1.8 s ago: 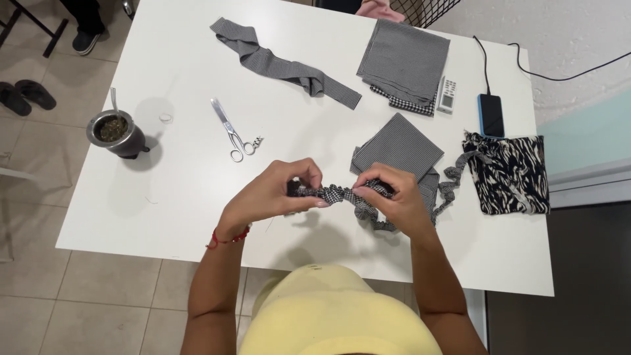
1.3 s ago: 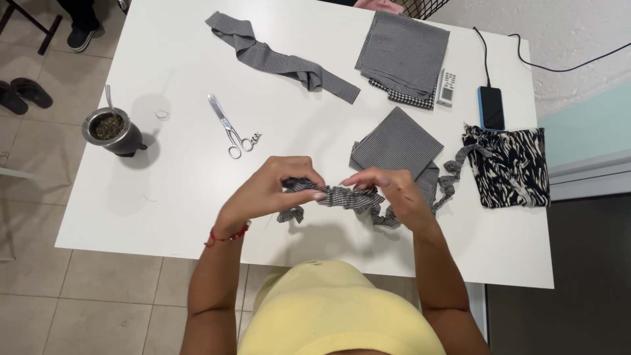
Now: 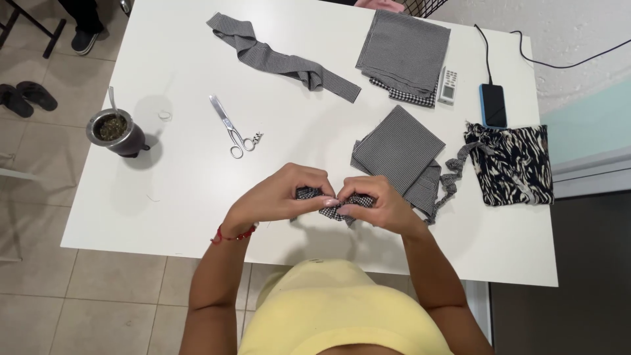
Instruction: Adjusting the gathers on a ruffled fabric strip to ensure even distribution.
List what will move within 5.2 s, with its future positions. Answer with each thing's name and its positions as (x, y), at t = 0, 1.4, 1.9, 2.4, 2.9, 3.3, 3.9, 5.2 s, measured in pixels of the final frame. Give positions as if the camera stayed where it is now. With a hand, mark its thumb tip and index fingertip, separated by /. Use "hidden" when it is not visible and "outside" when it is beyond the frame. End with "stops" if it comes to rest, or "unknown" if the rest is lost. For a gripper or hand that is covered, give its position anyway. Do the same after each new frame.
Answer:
ruffled gingham fabric strip: (347, 205) (339, 207) (340, 212) (343, 204) (351, 203) (361, 200) (373, 189) (381, 198)
left hand: (334, 204)/(331, 209) (323, 207)/(326, 182) (331, 207)/(337, 189) (334, 208)/(335, 191) (331, 210)/(336, 191) (330, 220)/(338, 203) (324, 224)/(333, 214) (311, 251)/(318, 253)
right hand: (337, 212)/(337, 208) (342, 206)/(349, 220) (342, 211)/(339, 214) (348, 203)/(349, 209) (364, 195)/(359, 202) (381, 184)/(373, 192) (414, 164)/(405, 175) (442, 152)/(435, 167)

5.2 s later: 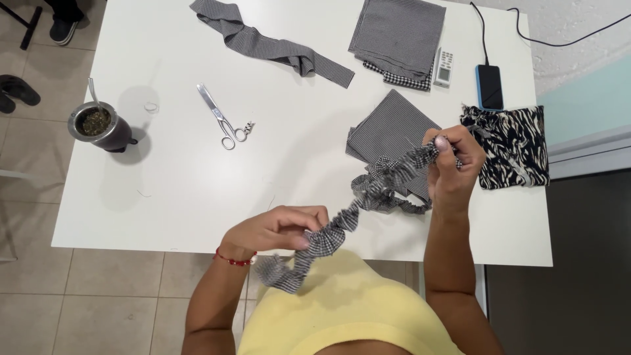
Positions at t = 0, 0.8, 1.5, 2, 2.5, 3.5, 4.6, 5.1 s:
ruffled gingham fabric strip: (378, 187) (381, 185) (386, 176) (332, 208) (325, 203) (332, 201) (332, 196) (346, 205)
left hand: (308, 243)/(315, 244) (297, 226)/(323, 224) (312, 224)/(313, 217) (242, 209)/(241, 205) (223, 209)/(224, 201) (289, 208)/(287, 204) (294, 194)/(304, 188) (342, 196)/(337, 207)
right hand: (440, 139)/(433, 154) (453, 137)/(446, 149) (452, 122)/(446, 132) (352, 205)/(353, 212) (347, 201)/(346, 207) (346, 198)/(346, 204) (342, 195)/(340, 198) (357, 199)/(351, 202)

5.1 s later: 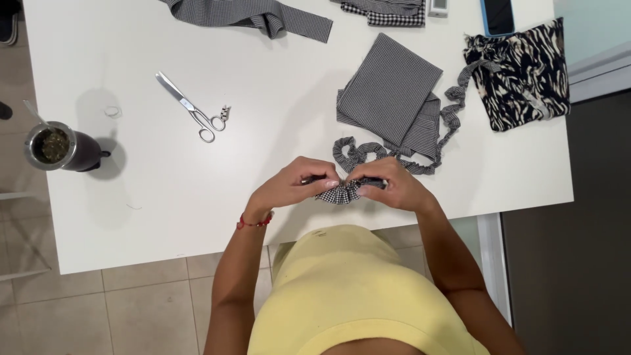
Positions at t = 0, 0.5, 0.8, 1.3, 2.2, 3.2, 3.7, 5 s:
ruffled gingham fabric strip: (342, 192) (340, 191) (340, 192) (334, 191) (328, 193) (328, 200) stops
left hand: (336, 184)/(333, 196) (332, 177)/(332, 185) (334, 179)/(332, 184) (322, 179)/(324, 169) (319, 186)/(321, 172) (315, 199)/(314, 183) (313, 200)/(310, 183) (307, 201)/(300, 180)
right hand: (352, 186)/(347, 188) (346, 186)/(341, 188) (339, 188)/(341, 188) (335, 183)/(338, 184) (334, 194)/(333, 190) (335, 192)/(333, 194) (333, 197)/(330, 194) (336, 187)/(332, 190)

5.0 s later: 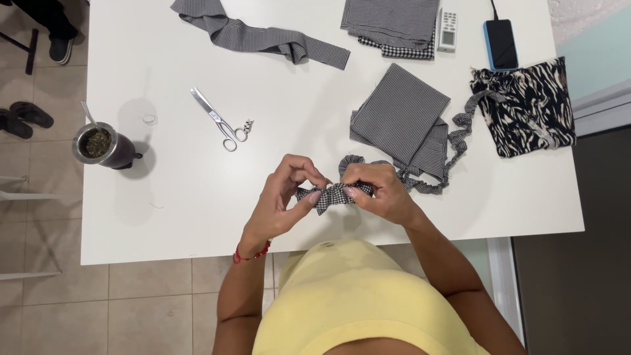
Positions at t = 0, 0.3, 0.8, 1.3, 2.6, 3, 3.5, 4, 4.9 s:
ruffled gingham fabric strip: (335, 194) (333, 199) (333, 201) (332, 198) (329, 200) (332, 195) (335, 191) (337, 203) (351, 229)
left hand: (319, 196)/(314, 176) (321, 195)/(317, 179) (323, 202)/(320, 187) (324, 201)/(318, 187) (314, 201)/(309, 192) (326, 194)/(324, 196) (327, 189)/(325, 191) (297, 187)/(302, 197) (288, 198)/(291, 195)
right hand: (346, 187)/(342, 190) (339, 194)/(334, 196) (342, 192)/(338, 196) (333, 194)/(328, 194) (337, 192)/(330, 192) (336, 188)/(334, 188) (344, 189)/(337, 177) (342, 187)/(335, 192) (377, 220)/(364, 213)

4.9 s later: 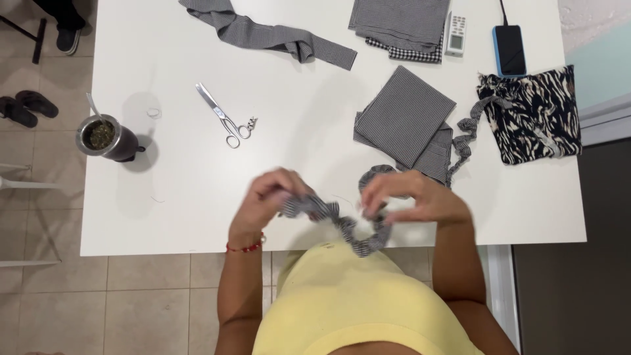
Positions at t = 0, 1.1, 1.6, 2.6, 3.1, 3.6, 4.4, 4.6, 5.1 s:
ruffled gingham fabric strip: (353, 233) (333, 200) (332, 203) (327, 204) (327, 201) (327, 199) (322, 193) (322, 189) (322, 207)
left hand: (291, 199)/(293, 196) (317, 204)/(318, 185) (321, 203)/(315, 189) (316, 204)/(316, 196) (320, 210)/(313, 193) (313, 216)/(310, 190) (305, 177)/(305, 182) (310, 176)/(295, 186) (290, 174)/(291, 152)
right hand: (380, 225)/(366, 217) (342, 201)/(337, 197) (339, 199)/(332, 202) (332, 202)/(328, 199) (335, 200)/(331, 200) (338, 196)/(337, 196) (333, 196)/(325, 188) (331, 190)/(327, 196) (331, 222)/(319, 190)

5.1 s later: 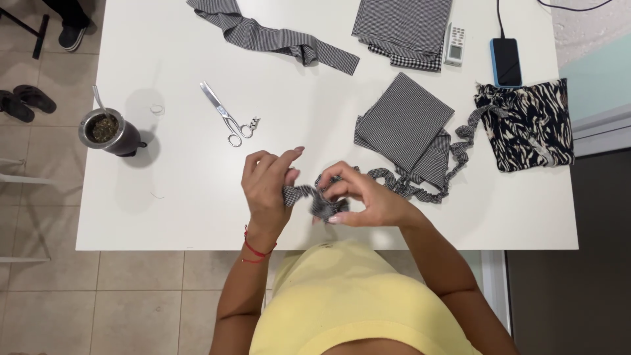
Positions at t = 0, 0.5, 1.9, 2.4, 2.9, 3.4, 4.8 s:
ruffled gingham fabric strip: (326, 204) (327, 194) (331, 192) (331, 204) (331, 196) (335, 193) (335, 190)
left hand: (297, 170)/(298, 149) (247, 153)/(267, 128) (324, 194)/(322, 179) (331, 197)/(322, 212) (324, 197)/(322, 197) (320, 188)/(328, 189) (330, 190)/(330, 189)
right hand: (335, 219)/(323, 188) (325, 192)/(312, 179) (327, 194)/(323, 186) (336, 201)/(332, 198) (338, 191)/(339, 193) (346, 193)/(348, 170) (345, 187)/(342, 184)

